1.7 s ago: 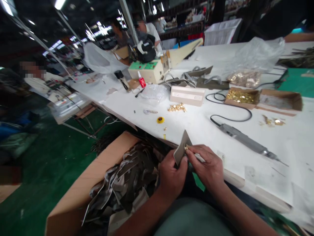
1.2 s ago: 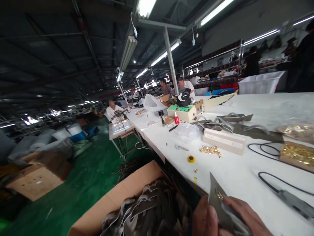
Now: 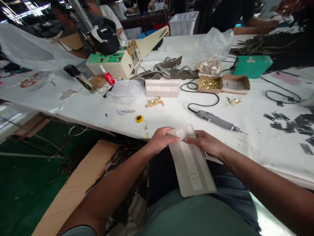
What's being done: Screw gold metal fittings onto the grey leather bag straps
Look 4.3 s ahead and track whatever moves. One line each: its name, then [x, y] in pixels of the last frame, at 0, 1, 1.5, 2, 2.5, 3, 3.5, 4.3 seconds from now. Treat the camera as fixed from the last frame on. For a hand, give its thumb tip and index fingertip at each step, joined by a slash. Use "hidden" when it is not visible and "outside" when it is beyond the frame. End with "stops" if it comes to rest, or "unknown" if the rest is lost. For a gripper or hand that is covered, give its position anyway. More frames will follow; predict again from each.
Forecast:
grey leather bag panel with strap: [190, 161] [189, 152] [186, 149] stops
left hand: [180, 139]/[179, 133] [182, 135]/[183, 126] [183, 134]/[184, 130] stops
right hand: [184, 140]/[182, 140] [186, 133]/[191, 136] [192, 126]/[194, 126] [250, 109]/[247, 110] [270, 130]/[267, 130] [259, 113]/[256, 112] [234, 103]/[232, 103] [233, 103]/[231, 104]

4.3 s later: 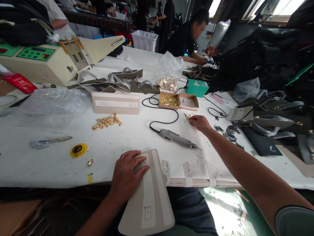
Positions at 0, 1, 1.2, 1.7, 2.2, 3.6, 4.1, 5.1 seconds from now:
grey leather bag panel with strap: [148, 193] [148, 192] [148, 191] [153, 186] [155, 191] [155, 185] [156, 185] [157, 191]
grey electric screwdriver: [177, 139] [177, 139] [177, 139] [177, 139] [177, 139] [177, 139] [176, 131] [156, 138]
small gold backing plate: hidden [191, 128] [190, 127] [192, 125] [145, 165] stops
left hand: [144, 165]/[145, 159] [145, 165]/[145, 159] [145, 165]/[145, 159] [147, 168]/[146, 161] [149, 169]/[146, 161] stops
right hand: [190, 121]/[189, 121] [191, 130]/[191, 130] [191, 129]/[191, 130] [192, 127]/[192, 127] [147, 166]/[148, 168] [159, 152]/[159, 146] [178, 138]/[176, 136] [135, 151]/[146, 156]

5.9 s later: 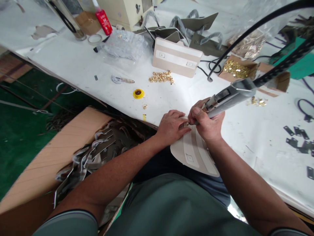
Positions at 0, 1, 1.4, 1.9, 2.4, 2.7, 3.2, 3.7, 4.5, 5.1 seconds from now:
grey leather bag panel with strap: [191, 149] [187, 145] [191, 138] [192, 145] [156, 152] [134, 150] [134, 148] [132, 140] [167, 146] [174, 146]
grey electric screwdriver: [225, 100] [218, 102] [214, 116] [221, 122] stops
gold metal fitting: [145, 106] [145, 106] [145, 106] [145, 106] [145, 106] [145, 106] [145, 109] [150, 133] [174, 147] [177, 143]
right hand: [193, 108]/[198, 117] [198, 109]/[204, 116] [212, 118]/[217, 110] [208, 167]/[203, 156] [173, 143]/[182, 153] [149, 111]/[149, 109] [145, 110]/[145, 109] [148, 137]/[152, 136] [178, 152]/[178, 157] [181, 148]/[177, 149]

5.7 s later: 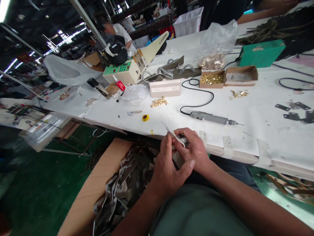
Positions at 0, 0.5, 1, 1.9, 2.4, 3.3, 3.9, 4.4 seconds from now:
grey leather bag panel with strap: [172, 134] [188, 153] [188, 152] [187, 145] [187, 142] [185, 144] stops
small gold backing plate: hidden [188, 170] [188, 166] [185, 154] [186, 150] [184, 153] stops
left hand: [188, 158]/[176, 134] [182, 132]/[177, 123] [185, 131]/[184, 126] [186, 129]/[187, 125] stops
right hand: [176, 141]/[174, 136] [188, 130]/[186, 134] [187, 129]/[192, 133] [188, 127]/[191, 128] [212, 117]/[213, 117] [249, 92]/[249, 93] [241, 93]/[240, 94] [240, 94]/[238, 96]

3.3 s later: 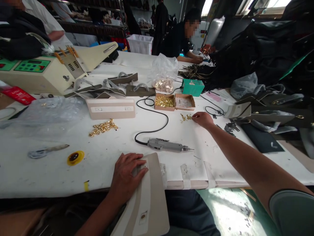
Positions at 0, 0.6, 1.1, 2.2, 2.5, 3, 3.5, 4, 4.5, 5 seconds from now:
grey leather bag panel with strap: [145, 197] [146, 198] [146, 199] [146, 198] [146, 197] [146, 197] [147, 194] [153, 192] [154, 196] [156, 195]
small gold backing plate: [143, 217] [145, 218] [145, 218] [146, 217] [146, 216] [146, 216] [148, 213] [155, 210] [156, 210] [159, 210]
small gold backing plate: hidden hidden hidden hidden hidden hidden [189, 118] [189, 121] [144, 169] [146, 168]
left hand: [144, 168]/[145, 164] [144, 168]/[145, 164] [145, 168]/[146, 164] [144, 168]/[146, 164] [144, 168]/[145, 164] [145, 169]/[146, 164] [145, 169]/[146, 165] [148, 172]/[147, 166] stops
right hand: [193, 118]/[193, 118] [189, 120]/[188, 120] [188, 121]/[187, 122] [191, 123]/[189, 124] [191, 123]/[189, 124] [190, 123]/[190, 123] [189, 120]/[190, 122] [189, 123]/[190, 124] [146, 170]/[147, 172] [147, 169]/[149, 170]

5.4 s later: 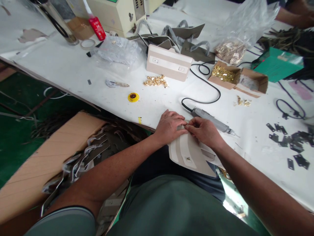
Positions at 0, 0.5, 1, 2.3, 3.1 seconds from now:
grey electric screwdriver: [212, 121] [210, 121] [243, 97] [219, 106] [197, 106]
right hand: [185, 126]/[189, 129] [209, 124]/[213, 118] [228, 104]/[216, 109] [189, 114]/[195, 119] [183, 115]/[187, 111]

